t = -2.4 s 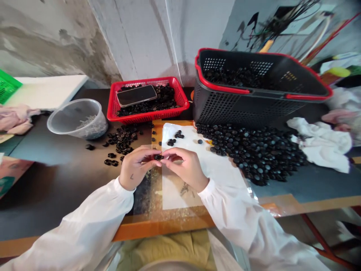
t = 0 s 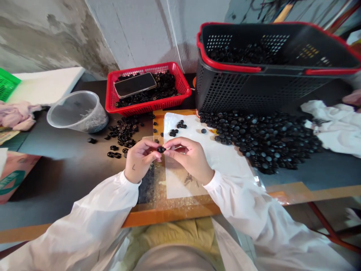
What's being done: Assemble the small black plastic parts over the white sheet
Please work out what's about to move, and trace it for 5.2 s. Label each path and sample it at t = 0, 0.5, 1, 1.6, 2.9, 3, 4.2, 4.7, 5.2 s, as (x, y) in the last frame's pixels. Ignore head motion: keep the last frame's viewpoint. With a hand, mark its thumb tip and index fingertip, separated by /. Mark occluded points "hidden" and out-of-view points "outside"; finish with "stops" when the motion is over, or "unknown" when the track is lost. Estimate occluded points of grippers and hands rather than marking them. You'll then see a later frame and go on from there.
small black plastic cap: (161, 149) (161, 151) (164, 153) (165, 151) (164, 154) (165, 154) (165, 153) (165, 154) (166, 157)
small black plastic base: (160, 149) (160, 151) (163, 153) (163, 151) (163, 154) (163, 154) (163, 153) (164, 154) (165, 157)
left hand: (164, 152)/(157, 148) (165, 153)/(158, 149) (164, 154)/(164, 150) (166, 157)/(166, 140) (166, 157)/(161, 145) (166, 158)/(162, 146) (166, 153)/(164, 150) (165, 154)/(164, 148) (167, 160)/(170, 149)
right hand: (162, 151)/(164, 147) (163, 153)/(163, 151) (164, 157)/(158, 144) (166, 153)/(160, 144) (165, 159)/(160, 149) (165, 159)/(161, 150) (165, 155)/(159, 148) (166, 157)/(160, 150) (169, 157)/(159, 154)

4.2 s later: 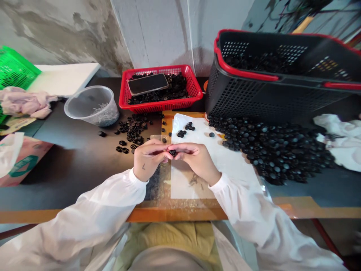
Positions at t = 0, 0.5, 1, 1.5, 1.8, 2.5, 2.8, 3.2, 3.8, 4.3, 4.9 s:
small black plastic cap: (173, 153) (173, 154) (174, 157) (204, 130) (236, 120) hidden hidden hidden hidden hidden hidden
small black plastic base: (172, 153) (173, 154) (174, 157) (204, 130) (236, 120) hidden hidden hidden hidden hidden hidden
small black plastic cap: hidden hidden hidden hidden hidden (199, 132) (194, 135) (188, 139) (185, 140) (189, 134) (181, 141)
left hand: (175, 153)/(173, 149) (174, 154)/(173, 148) (176, 159)/(180, 149) (166, 149)/(167, 144) (160, 145)/(165, 142) (190, 152)/(186, 148) (190, 144)/(189, 144) (185, 140)/(185, 141) (183, 141)/(180, 135) (148, 141)/(147, 135) (169, 135)/(170, 130)
right hand: (173, 155)/(168, 148) (174, 157)/(169, 149) (177, 157)/(168, 153) (206, 133)/(199, 125) (238, 122)/(232, 115) (196, 133)/(194, 131) (191, 136)/(190, 132) (186, 141)/(184, 138) (184, 144)/(184, 138) (189, 136)/(189, 132) (179, 144)/(180, 139)

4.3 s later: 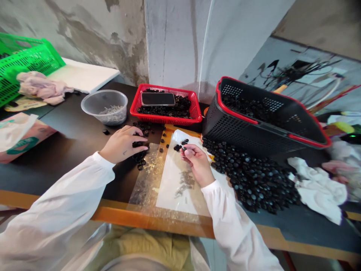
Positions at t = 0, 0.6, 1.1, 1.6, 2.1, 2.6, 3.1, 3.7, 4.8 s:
small black plastic cap: (184, 149) (176, 154) (175, 155) (173, 155) (172, 156) (172, 155) (172, 158) (173, 160) (197, 149)
small black plastic base: hidden (167, 145) (169, 153) (169, 155) (170, 156) (172, 155) (171, 158) (172, 160) (197, 149)
left hand: (146, 147)/(147, 141) (167, 146)/(169, 141) (169, 157)/(171, 149) (169, 158)/(171, 150) (171, 159)/(172, 151) (170, 157)/(173, 150) (170, 159)/(173, 153) (174, 168)/(173, 143) (164, 151)/(166, 140)
right hand: (184, 150)/(184, 147) (174, 156)/(176, 152) (174, 156)/(174, 153) (172, 159)/(173, 154) (173, 158)/(174, 156) (173, 157)/(176, 157) (173, 160)/(177, 159) (170, 162)/(170, 154) (196, 150)/(195, 143)

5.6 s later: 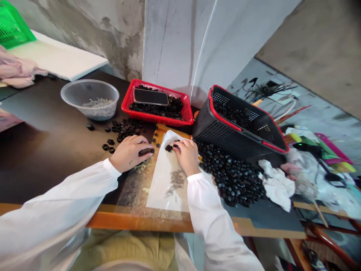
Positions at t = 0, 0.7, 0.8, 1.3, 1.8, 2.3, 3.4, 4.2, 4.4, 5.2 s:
small black plastic cap: (175, 146) (169, 150) (169, 151) (169, 150) (169, 150) (165, 154) (166, 154) (170, 149) (167, 151) (160, 156)
left hand: (152, 152)/(154, 147) (172, 172)/(169, 173) (170, 170)/(167, 172) (167, 170)/(166, 168) (160, 147)/(162, 147) (163, 153)/(163, 152) (163, 152)/(164, 139) (134, 166)/(135, 156) (136, 158)/(137, 156) (160, 164)/(161, 154)
right hand: (174, 147)/(173, 144) (167, 152)/(166, 147) (166, 153)/(168, 145) (167, 151)/(168, 148) (168, 152)/(170, 148) (162, 156)/(164, 153) (165, 154)/(166, 151) (171, 149)/(172, 147) (167, 151)/(169, 149) (158, 157)/(160, 155)

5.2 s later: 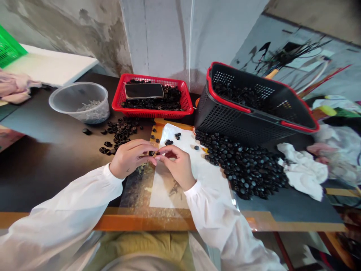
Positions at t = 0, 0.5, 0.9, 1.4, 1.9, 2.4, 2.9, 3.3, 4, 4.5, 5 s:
small black plastic cap: (158, 154) (159, 153) (160, 154) (159, 154) (160, 156) (160, 155) (159, 154) (158, 155) (158, 161) (167, 151) (195, 137)
small black plastic base: (151, 154) (155, 154) (154, 153) (154, 153) (156, 155) (156, 154) (155, 153) (157, 155) (158, 161) (167, 151) (195, 137)
left hand: (159, 162)/(158, 152) (154, 157)/(162, 148) (155, 156)/(158, 148) (156, 156)/(159, 148) (157, 158)/(159, 151) (157, 156)/(158, 149) (156, 154)/(157, 148) (157, 156)/(160, 149) (158, 164)/(164, 156) (154, 156)/(158, 143) (138, 155)/(143, 154)
right hand: (155, 155)/(158, 153) (157, 155)/(162, 152) (157, 155)/(159, 153) (158, 155)/(158, 154) (156, 157)/(162, 154) (158, 157)/(162, 151) (158, 157)/(161, 151) (158, 158)/(161, 144) (158, 161)/(156, 153) (168, 152)/(166, 140) (201, 139)/(195, 136)

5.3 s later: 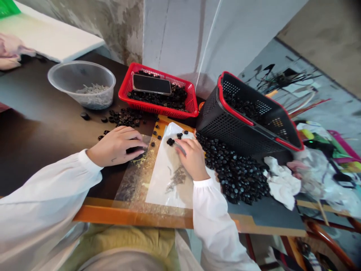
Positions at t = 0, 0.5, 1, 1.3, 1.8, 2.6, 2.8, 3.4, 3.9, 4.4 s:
small black plastic cap: hidden hidden (153, 146) (153, 148) (154, 147) (153, 150) (154, 148) (158, 143) (160, 143) (153, 146)
left hand: (143, 150)/(149, 146) (150, 158)/(149, 159) (147, 145)/(151, 141) (149, 148)/(149, 142) (145, 143)/(154, 140) (149, 148)/(153, 147) (149, 147)/(154, 146) (146, 144)/(152, 127) (128, 128)/(126, 123) (147, 149)/(150, 142)
right hand: (178, 147)/(175, 139) (162, 147)/(160, 140) (152, 148)/(150, 143) (148, 151)/(149, 146) (152, 149)/(155, 136) (149, 151)/(154, 149) (149, 150)/(155, 149) (158, 145)/(162, 142) (158, 146)/(163, 142) (152, 149)/(153, 145)

